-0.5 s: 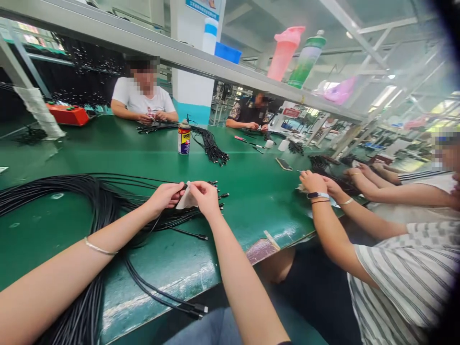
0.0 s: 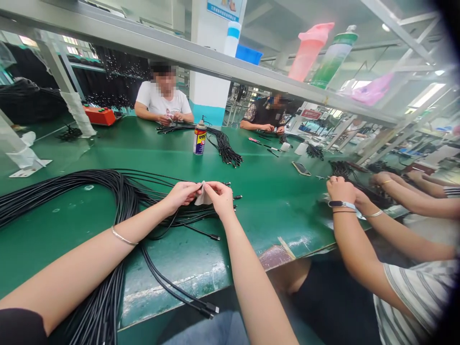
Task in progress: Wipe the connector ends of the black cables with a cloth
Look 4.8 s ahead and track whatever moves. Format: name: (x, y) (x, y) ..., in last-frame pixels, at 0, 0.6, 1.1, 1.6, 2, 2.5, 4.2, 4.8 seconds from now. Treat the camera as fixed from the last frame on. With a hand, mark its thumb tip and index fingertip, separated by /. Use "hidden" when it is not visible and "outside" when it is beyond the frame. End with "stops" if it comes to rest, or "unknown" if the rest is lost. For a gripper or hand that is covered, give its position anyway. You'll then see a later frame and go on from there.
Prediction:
left hand: (204, 183)/(200, 193) (205, 190)/(199, 193) (205, 189)/(199, 193) (205, 190)/(200, 195) (204, 189)/(199, 195) (204, 190)/(199, 194) (201, 194)/(201, 193) (203, 188)/(196, 199)

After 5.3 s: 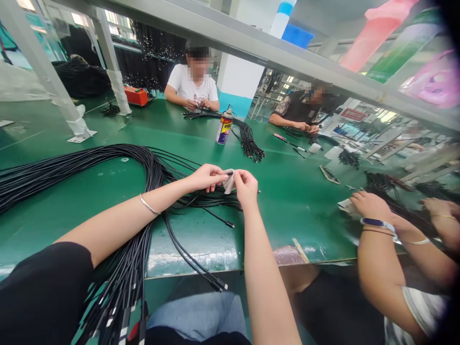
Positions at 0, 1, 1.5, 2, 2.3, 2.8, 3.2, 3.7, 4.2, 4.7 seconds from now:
small white cloth: (229, 183) (239, 182) (243, 182) (230, 182) (227, 184) (227, 182) (226, 184) stops
black cable with connector: (190, 258) (177, 241) (226, 177) (220, 175) stops
left hand: (230, 177)/(225, 180) (211, 282)/(212, 282) (228, 178)/(229, 180) (223, 177)/(224, 181) (224, 178)/(224, 183) (224, 179)/(225, 181) (223, 179)/(223, 183) (221, 178)/(223, 175) (222, 178)/(221, 175) (223, 177)/(221, 181)

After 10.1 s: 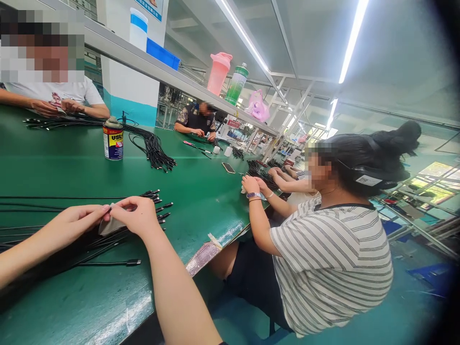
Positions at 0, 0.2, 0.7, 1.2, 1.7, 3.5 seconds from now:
black cable with connector: (106, 209) (105, 209) (106, 212) (103, 214) (101, 213) (97, 211)

